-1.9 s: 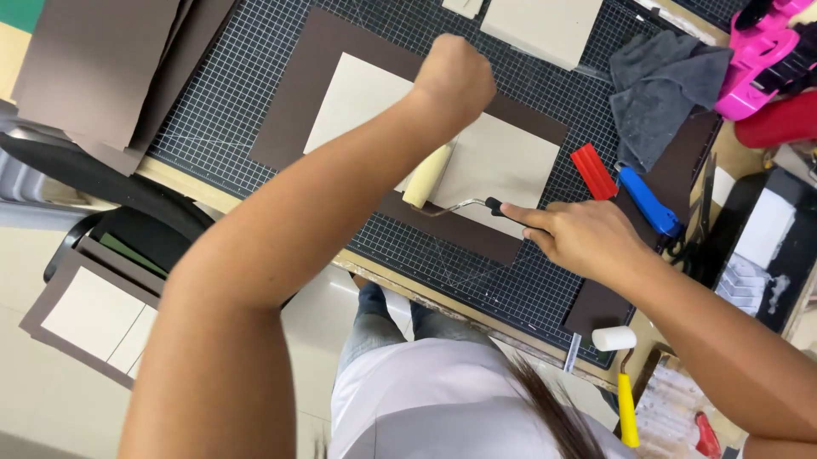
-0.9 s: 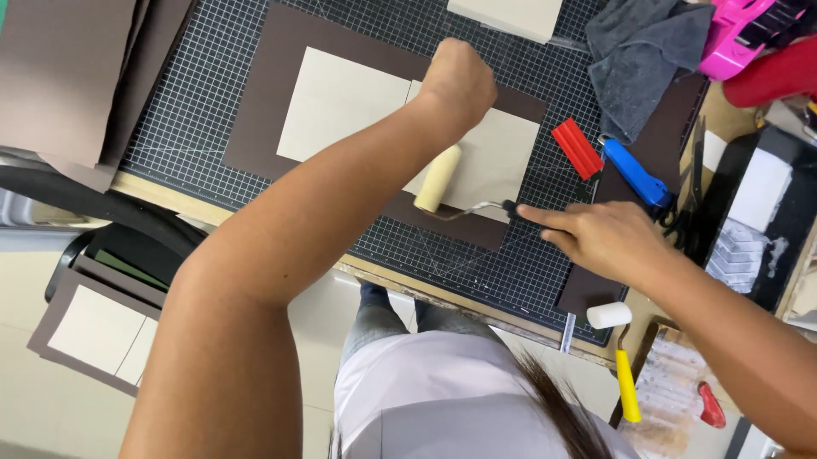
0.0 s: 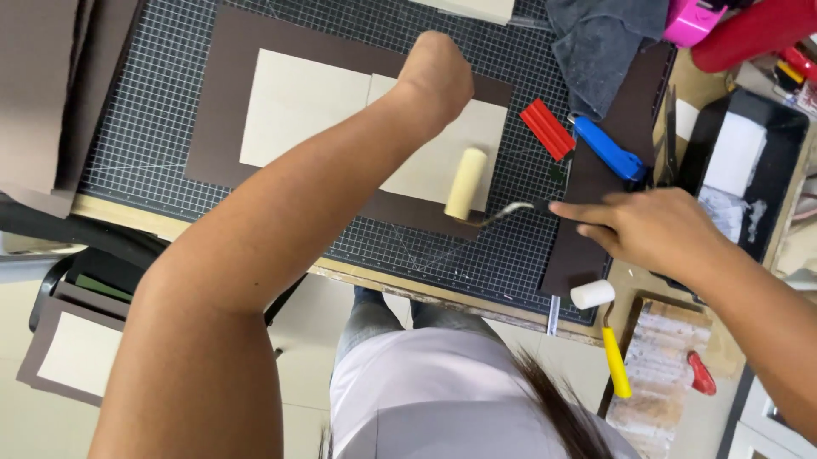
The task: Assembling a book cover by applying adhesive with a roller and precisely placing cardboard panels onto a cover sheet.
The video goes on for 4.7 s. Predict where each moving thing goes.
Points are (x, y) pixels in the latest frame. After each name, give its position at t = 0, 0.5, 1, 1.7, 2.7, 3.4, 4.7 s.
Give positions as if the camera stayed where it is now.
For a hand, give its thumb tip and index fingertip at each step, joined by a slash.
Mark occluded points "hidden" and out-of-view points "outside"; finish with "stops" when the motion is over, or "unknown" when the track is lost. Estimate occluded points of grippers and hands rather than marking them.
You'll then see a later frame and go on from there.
cream glue roller with black handle: (500, 213) (520, 220) (458, 223) (459, 157) (419, 203) (437, 217) (370, 136)
white bone folder: hidden hidden hidden hidden (302, 89) (317, 136) (258, 102)
narrow cardboard spine strip: (380, 89) (380, 89) (380, 89) (380, 89) (380, 89) (380, 89) (346, 123)
left hand: (420, 86)/(425, 111) (409, 78)/(419, 105) (410, 95)/(411, 124) (390, 88)/(395, 114) (265, 61)/(279, 84) (303, 128)/(309, 123) (247, 121)/(259, 123)
right hand: (586, 228)/(554, 208) (602, 248)/(572, 221) (485, 305)/(493, 268) (459, 223)/(474, 197) (427, 297)/(447, 263) (434, 307)/(454, 279) (375, 204)/(389, 179)

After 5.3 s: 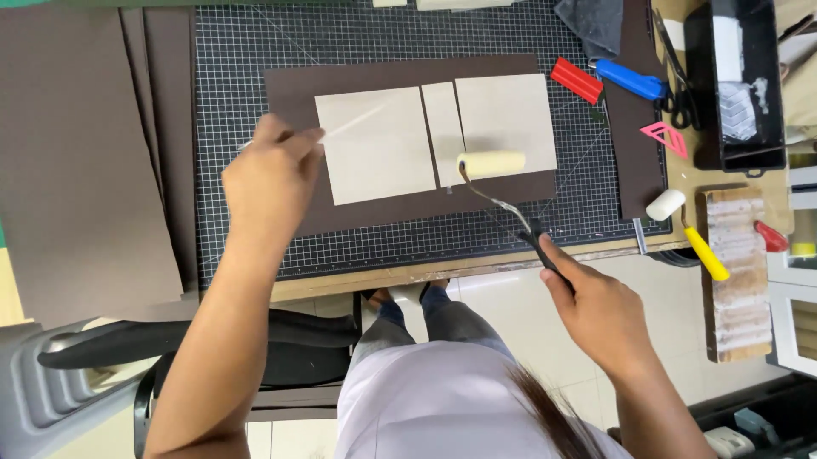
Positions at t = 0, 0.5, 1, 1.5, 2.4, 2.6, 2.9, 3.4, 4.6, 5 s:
cream glue roller with black handle: (500, 203) (422, 138) (464, 190) (735, 147) (752, 143) (752, 143) (752, 143) hidden hidden hidden
white bone folder: (334, 131) (310, 176) (293, 160) (454, 121) (628, 159) stops
square cardboard panel: (375, 144) (375, 144) (375, 144) (375, 144) (375, 144) (375, 144) (375, 144) (383, 150) (369, 160) (365, 152)
left hand: (316, 153)/(322, 143) (283, 199)/(287, 186) (263, 192)/(264, 174) (419, 150)/(429, 138) (651, 181)/(638, 173) (654, 187)/(630, 164) (484, 163)/(467, 145) (337, 170)/(310, 151) (311, 167)/(307, 158) (296, 168)/(295, 149)
right hand: (547, 274)/(538, 241) (450, 197)/(448, 168) (521, 250)/(511, 222) (741, 221)/(753, 195) (787, 184)/(806, 161) (804, 156)/outside (579, 161)/(575, 147) (435, 155)/(432, 138) (428, 157)/(420, 143) (430, 138)/(424, 131)

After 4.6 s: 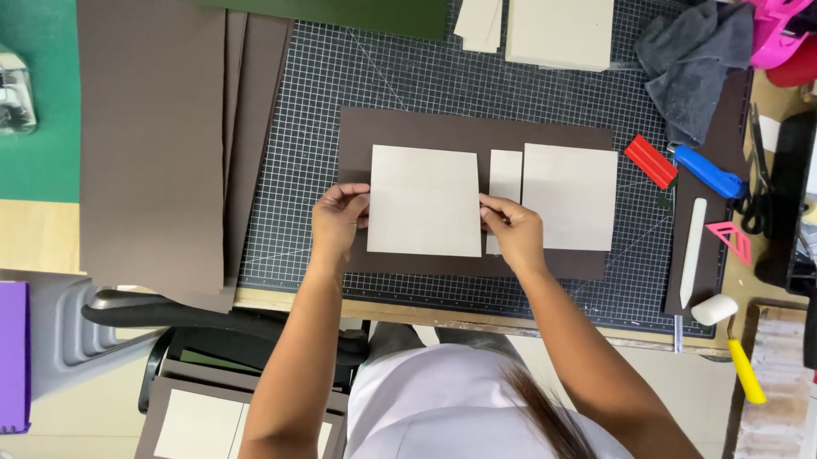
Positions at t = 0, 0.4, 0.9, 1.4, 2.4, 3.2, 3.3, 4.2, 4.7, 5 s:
square cardboard panel: (425, 201) (425, 199) (420, 180) (412, 191) stops
narrow cardboard spine strip: (504, 191) (504, 191) (504, 191) (504, 191) (504, 191) (504, 191) (504, 191) (504, 191) (504, 200) (505, 246)
left hand: (368, 197)/(367, 187) (357, 202)/(360, 183) (352, 211)/(359, 188) (349, 213)/(354, 193) (349, 212)/(354, 192) (348, 212)/(355, 193) (348, 211)/(355, 193) (370, 207)/(363, 177) (499, 160)/(523, 135) (494, 201)/(520, 180)
right hand: (484, 212)/(480, 196) (493, 200)/(488, 191) (476, 199)/(475, 197) (459, 213)/(462, 202) (458, 213)/(460, 200) (460, 211)/(461, 199) (460, 211)/(461, 198) (480, 219)/(483, 206) (514, 290)/(522, 272) (520, 310)/(534, 295)

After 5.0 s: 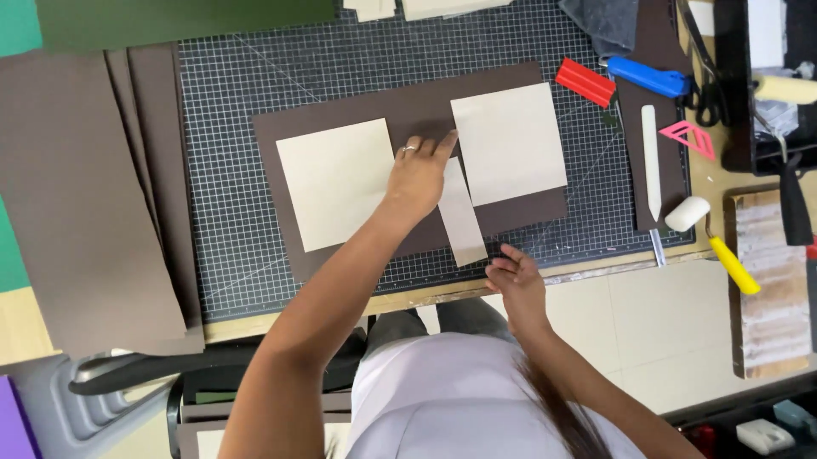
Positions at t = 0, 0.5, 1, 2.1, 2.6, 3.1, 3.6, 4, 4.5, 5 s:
narrow cardboard spine strip: (460, 212) (453, 210) (535, 250) (419, 164) (410, 167) stops
left hand: (435, 170)/(454, 141) (478, 260)/(502, 262) (543, 285)/(569, 174) (379, 152)/(382, 132) (382, 153)/(386, 136) (383, 155)/(391, 138) (383, 154)/(391, 137) (384, 155)/(391, 137) (397, 165)/(391, 137) (401, 218)/(388, 138)
right hand: (490, 272)/(503, 252) (522, 268)/(534, 250) (499, 289)/(516, 236) (412, 185)/(440, 157) (404, 187)/(432, 158) (403, 186)/(432, 157) (403, 186)/(432, 157) (404, 186)/(432, 158) stops

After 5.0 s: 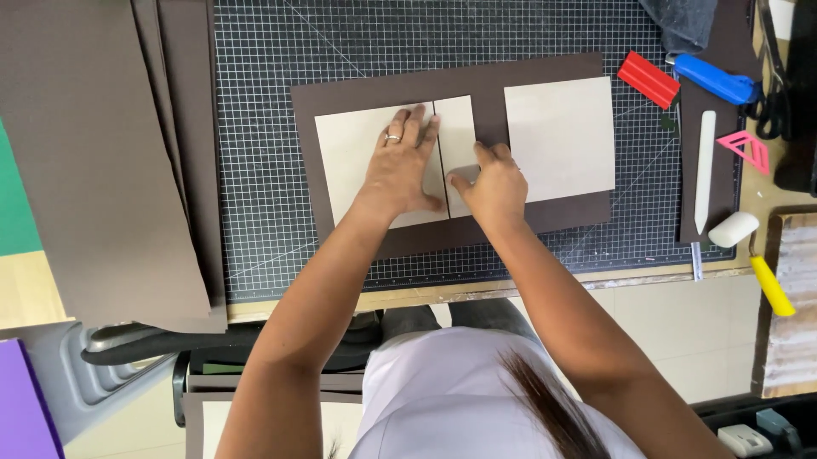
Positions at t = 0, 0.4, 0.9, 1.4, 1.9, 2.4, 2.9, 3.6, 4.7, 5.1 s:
right hand: (450, 177)/(478, 145) (450, 177)/(478, 145) (448, 178)/(476, 147) (448, 178)/(476, 147) (450, 181)/(475, 147) (452, 181)/(474, 146) (450, 183)/(475, 147) (449, 156)/(441, 106) (446, 157)/(441, 101) (468, 190)/(478, 156)

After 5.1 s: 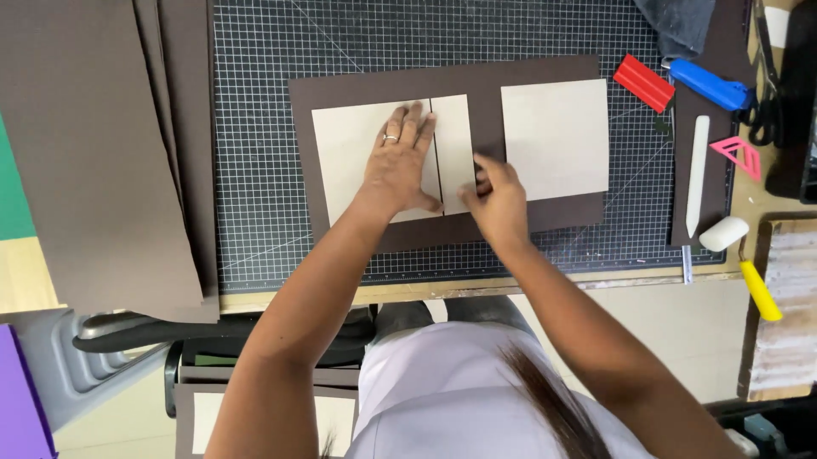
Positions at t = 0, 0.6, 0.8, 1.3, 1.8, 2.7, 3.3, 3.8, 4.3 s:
left hand: (439, 215)/(432, 123) (442, 214)/(434, 122) (441, 215)/(434, 122) (442, 215)/(434, 123) (441, 216)/(434, 123) (436, 215)/(429, 158) (434, 214)/(434, 212) (433, 216)/(436, 212) (445, 221)/(440, 215)
right hand: (465, 190)/(476, 157) (462, 208)/(477, 178) (461, 208)/(477, 178) (470, 209)/(475, 177) (453, 143)/(458, 101) (458, 151)/(455, 102) stops

